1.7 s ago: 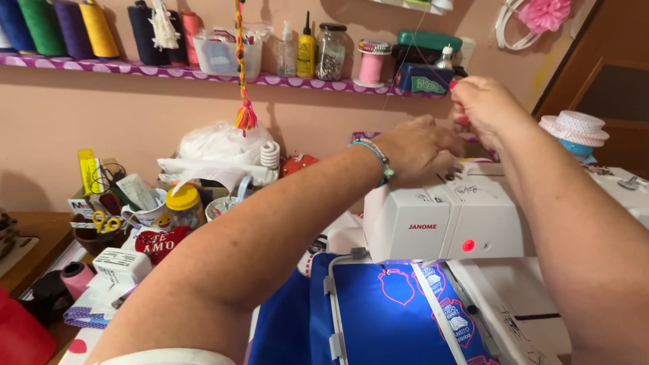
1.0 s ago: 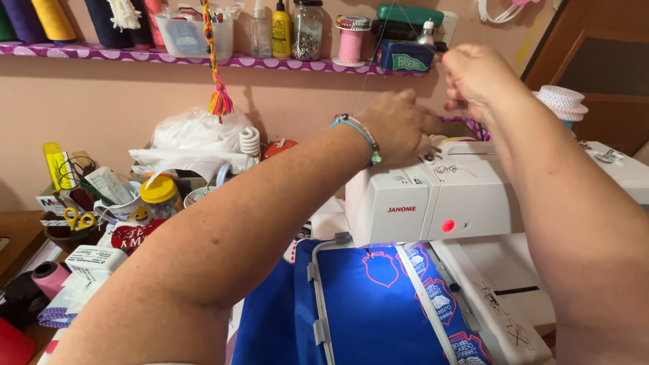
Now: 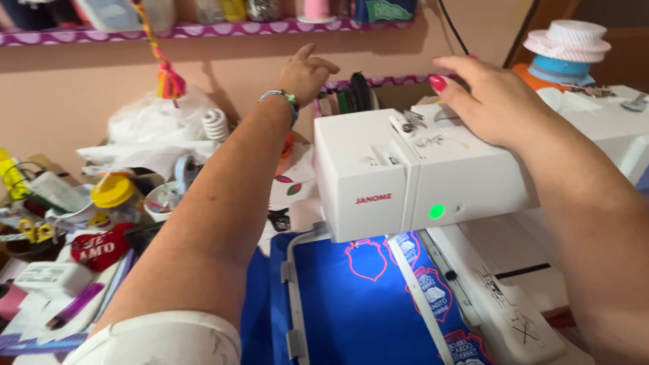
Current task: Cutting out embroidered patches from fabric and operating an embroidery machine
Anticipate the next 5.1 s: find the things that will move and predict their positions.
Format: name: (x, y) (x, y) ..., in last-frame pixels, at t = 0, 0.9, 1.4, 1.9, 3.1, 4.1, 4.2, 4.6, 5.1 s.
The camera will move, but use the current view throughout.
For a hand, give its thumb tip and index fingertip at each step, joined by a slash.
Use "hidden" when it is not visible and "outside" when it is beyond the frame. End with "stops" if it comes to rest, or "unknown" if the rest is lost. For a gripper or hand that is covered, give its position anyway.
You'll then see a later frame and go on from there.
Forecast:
thin white embroidery thread: (361, 31) (410, 46) (368, 49) (328, 52) (400, 103) (405, 125) (408, 152) (398, 205) (409, 179)
left hand: (324, 71)/(340, 70) (390, 58)/(388, 61) (158, 68)/(159, 83) (327, 33)/(329, 41) (373, 97)/(369, 99) (362, 122)/(355, 137) (378, 160)/(377, 168) (378, 292)/(380, 295) (396, 238)/(404, 248)
right hand: (441, 84)/(436, 64) outside (470, 28)/(470, 32) (320, 72)/(311, 33) (425, 116)/(411, 115) (442, 130)/(425, 123) (439, 128)/(422, 121) (440, 121)/(420, 117) (432, 125)/(421, 121)

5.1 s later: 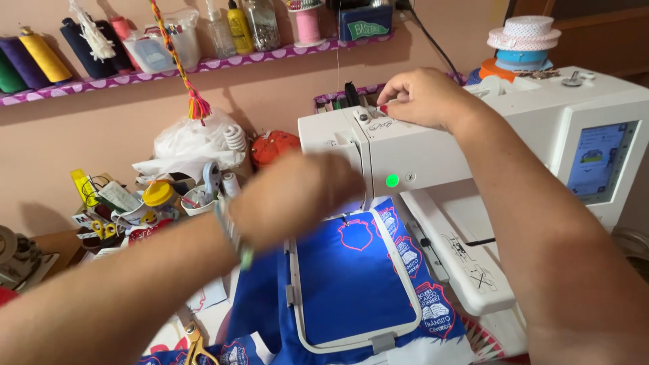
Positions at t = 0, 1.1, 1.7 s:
thin white embroidery thread: (367, 152) (360, 209) (358, 234)
left hand: (350, 191)/(357, 199) (351, 226)/(353, 223) (350, 250)/(352, 250)
right hand: (388, 111)/(382, 110) (387, 208)/(364, 194) (391, 221)/(365, 219)

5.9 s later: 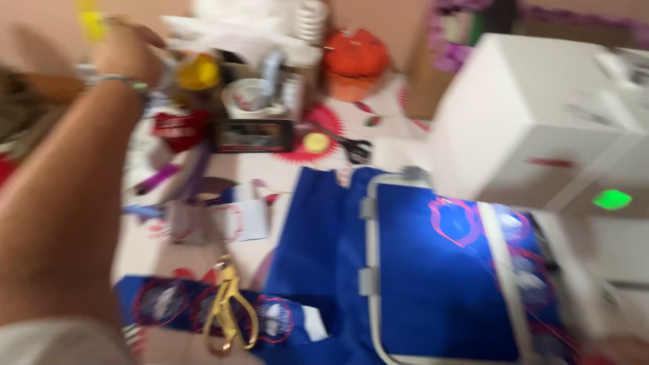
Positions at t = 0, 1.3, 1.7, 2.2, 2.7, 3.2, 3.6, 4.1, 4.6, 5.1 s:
left hand: (160, 55)/(164, 50) (455, 248)/(443, 196) (453, 245)/(443, 193) (452, 244)/(442, 193) (451, 243)/(441, 192) (451, 243)/(440, 192) (450, 243)/(440, 193) (446, 245)/(440, 200) (447, 243)/(438, 202) (442, 241)/(438, 204)

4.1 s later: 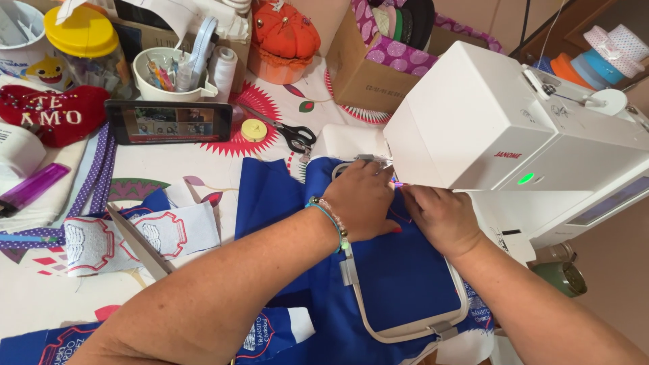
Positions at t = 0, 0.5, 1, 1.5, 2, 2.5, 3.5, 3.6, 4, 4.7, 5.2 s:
left hand: (397, 230)/(387, 189) (397, 227)/(385, 191) (394, 226)/(386, 193) (394, 226)/(387, 192) (394, 226)/(387, 192) (391, 225)/(389, 183) (382, 217)/(380, 174) (380, 215)/(378, 172) (376, 211)/(375, 169) (385, 186)/(377, 165) (376, 226)/(366, 193)
right hand: (403, 189)/(407, 188) (408, 189)/(412, 188) (407, 192)/(414, 194) (407, 193)/(413, 194) (406, 192)/(411, 191) (418, 220)/(427, 209) unknown

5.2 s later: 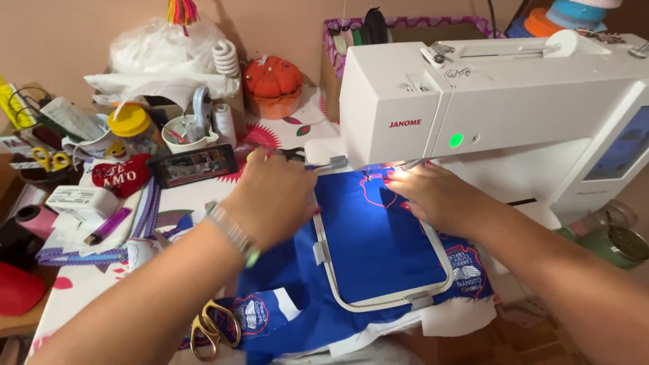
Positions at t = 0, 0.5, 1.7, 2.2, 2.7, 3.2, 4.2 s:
gold-handled scissors: (208, 319) (208, 319) (149, 343) (167, 359) (332, 327) (450, 240) (432, 222)
left hand: (319, 210)/(307, 184) (171, 328)/(170, 301) (201, 281)/(202, 275) (222, 285)/(211, 286) (316, 321)/(322, 304) (276, 257)/(288, 241) (267, 246)/(270, 221)
right hand: (409, 207)/(387, 188) (410, 183)/(371, 176) (349, 355)/(331, 336) outside/(270, 361) (380, 344)/(363, 302) (478, 293)/(477, 261) (453, 267)/(455, 238)

